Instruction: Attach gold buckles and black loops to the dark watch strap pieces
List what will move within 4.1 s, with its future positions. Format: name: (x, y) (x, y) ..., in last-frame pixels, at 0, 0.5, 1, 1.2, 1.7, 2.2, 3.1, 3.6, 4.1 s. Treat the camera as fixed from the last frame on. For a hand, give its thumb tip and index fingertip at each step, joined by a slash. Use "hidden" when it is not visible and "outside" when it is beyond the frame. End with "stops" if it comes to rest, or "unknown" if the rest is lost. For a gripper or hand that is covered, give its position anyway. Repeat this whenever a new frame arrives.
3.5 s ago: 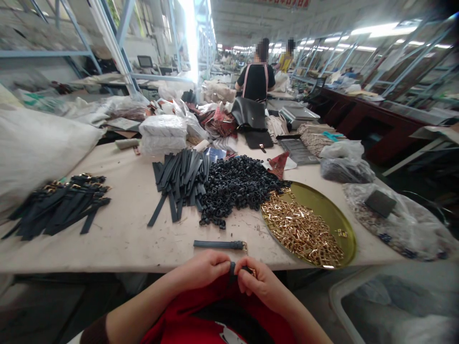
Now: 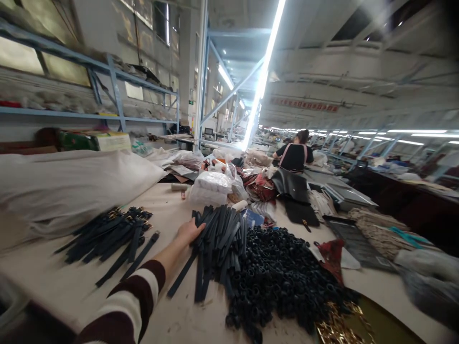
pile of dark strap pieces: (219, 239) (234, 244) (237, 254) stops
dark watch strap piece: hidden hidden hidden (223, 243) outside outside outside outside outside
left hand: (206, 225)/(201, 220) (233, 241)/(225, 229) (224, 243)/(221, 243) (228, 251)/(225, 249) outside outside outside outside outside

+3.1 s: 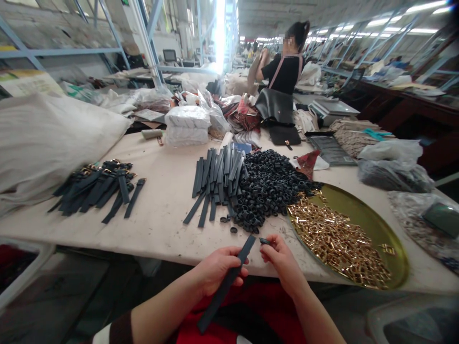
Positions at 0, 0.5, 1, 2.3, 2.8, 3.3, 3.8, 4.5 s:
dark watch strap piece: (228, 282) (252, 251) (259, 256) hidden hidden (255, 242) (257, 255) (261, 264)
small black loop: (263, 241) (266, 240) (262, 257) hidden hidden hidden hidden hidden
gold buckle: hidden hidden hidden hidden hidden (267, 250) (272, 249) (261, 261)
left hand: (244, 266)/(250, 259) (254, 252)/(254, 263) (258, 260)/(258, 272) unknown
right hand: (261, 246)/(265, 243) (271, 240)/(270, 239) (263, 258)/(260, 254) unknown

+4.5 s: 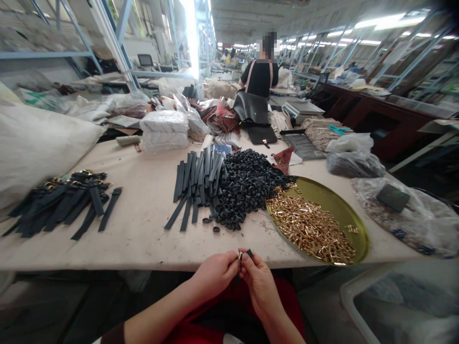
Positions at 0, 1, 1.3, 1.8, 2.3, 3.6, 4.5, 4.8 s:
dark watch strap piece: (240, 258) (235, 267) (211, 251) (206, 242) (222, 260) (229, 269) (239, 283) (242, 288)
gold buckle: (240, 255) (235, 264) hidden hidden hidden hidden hidden hidden
left hand: (241, 261)/(240, 272) (239, 270)/(232, 279) (215, 252)/(215, 250) (216, 243)/(212, 251) (233, 258)/(230, 265) (233, 267)/(233, 266) (235, 285)/(247, 281) (236, 287)/(249, 284)
right hand: (245, 253)/(242, 249) (241, 267)/(243, 268) (224, 238)/(220, 250) (225, 236)/(225, 241) (237, 253)/(235, 250) (243, 254)/(243, 262) (246, 280)/(244, 279) (249, 287)/(246, 289)

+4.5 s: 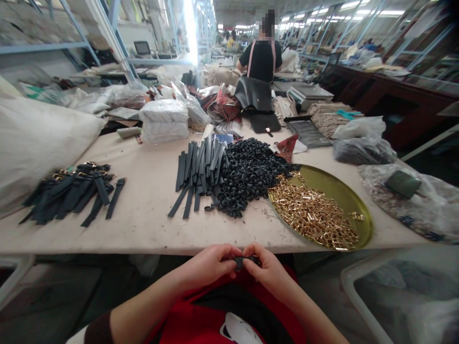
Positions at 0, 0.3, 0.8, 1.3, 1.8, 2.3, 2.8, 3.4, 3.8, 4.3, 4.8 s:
dark watch strap piece: (237, 262) (239, 268) (238, 259) (241, 255) (239, 239) (236, 231) (239, 225) (235, 221) stops
dark watch strap piece: hidden hidden hidden (187, 204) (187, 204) (187, 204) (175, 199) (211, 237) (219, 255) (233, 235) (234, 237)
small black loop: hidden hidden hidden hidden hidden hidden hidden (245, 211) (250, 216) (251, 222) (243, 230)
left hand: (236, 266)/(247, 264) (236, 269)/(249, 266) (239, 263)/(235, 275) (239, 259)/(239, 270) (242, 242)/(237, 246) (227, 223)/(222, 225) (164, 207)/(167, 199) (219, 228)/(227, 221) (230, 238)/(240, 238) (234, 238)/(239, 245) (234, 238)/(235, 250)
right hand: (246, 263)/(245, 262) (250, 269)/(246, 270) (245, 257)/(244, 260) (248, 256)/(241, 251) (247, 236)/(242, 229) (251, 232)/(250, 229) (264, 222)/(264, 216) (243, 212)/(244, 210) (253, 215)/(256, 213) (253, 223)/(256, 222) (247, 232)/(248, 234)

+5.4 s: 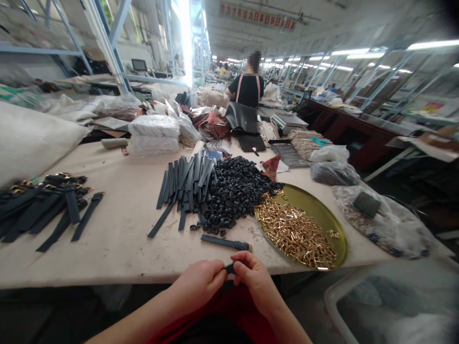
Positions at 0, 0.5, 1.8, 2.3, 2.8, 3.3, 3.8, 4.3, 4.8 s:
dark watch strap piece: (227, 269) (229, 270) (227, 251) (223, 248) (223, 253) (216, 274) (219, 255) (222, 270) (230, 271)
gold buckle: hidden hidden (240, 261) (233, 254) (232, 257) (229, 262) (228, 266) (236, 260) (228, 271)
left hand: (225, 271)/(224, 286) (228, 274)/(233, 277) (235, 259)/(235, 259) (229, 256)/(230, 259) (229, 259)/(231, 258) (231, 265)/(227, 271) (229, 263)/(228, 268) (222, 271)/(222, 283) (231, 272)/(228, 285)
right hand: (234, 263)/(233, 262) (236, 262)/(235, 260) (241, 262)/(248, 266) (231, 265)/(228, 258) (240, 256)/(233, 250) (230, 264)/(226, 259) (231, 263)/(226, 258) (239, 260)/(239, 253) (233, 271)/(228, 273)

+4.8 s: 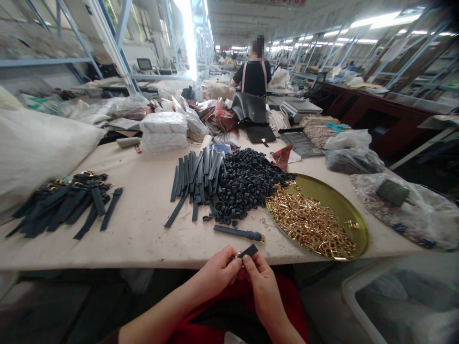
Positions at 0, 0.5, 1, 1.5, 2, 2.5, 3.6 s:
dark watch strap piece: (242, 256) (241, 256) (241, 256) (242, 256) (231, 248) (229, 237) (236, 251)
gold buckle: (240, 256) (239, 257) (238, 256) (237, 253) (227, 249) hidden hidden
small black loop: hidden hidden hidden hidden hidden (253, 218) (240, 249)
left hand: (244, 258)/(241, 270) (245, 256)/(241, 267) (242, 255)/(238, 263) (245, 263)/(233, 265) (237, 248)/(233, 255) (234, 237)/(232, 246) (235, 254)/(232, 265)
right hand: (245, 257)/(241, 258) (247, 253)/(243, 260) (247, 256)/(244, 261) (239, 255)/(244, 262) (273, 207)/(270, 209) (255, 215)/(253, 223) (242, 241)/(241, 248)

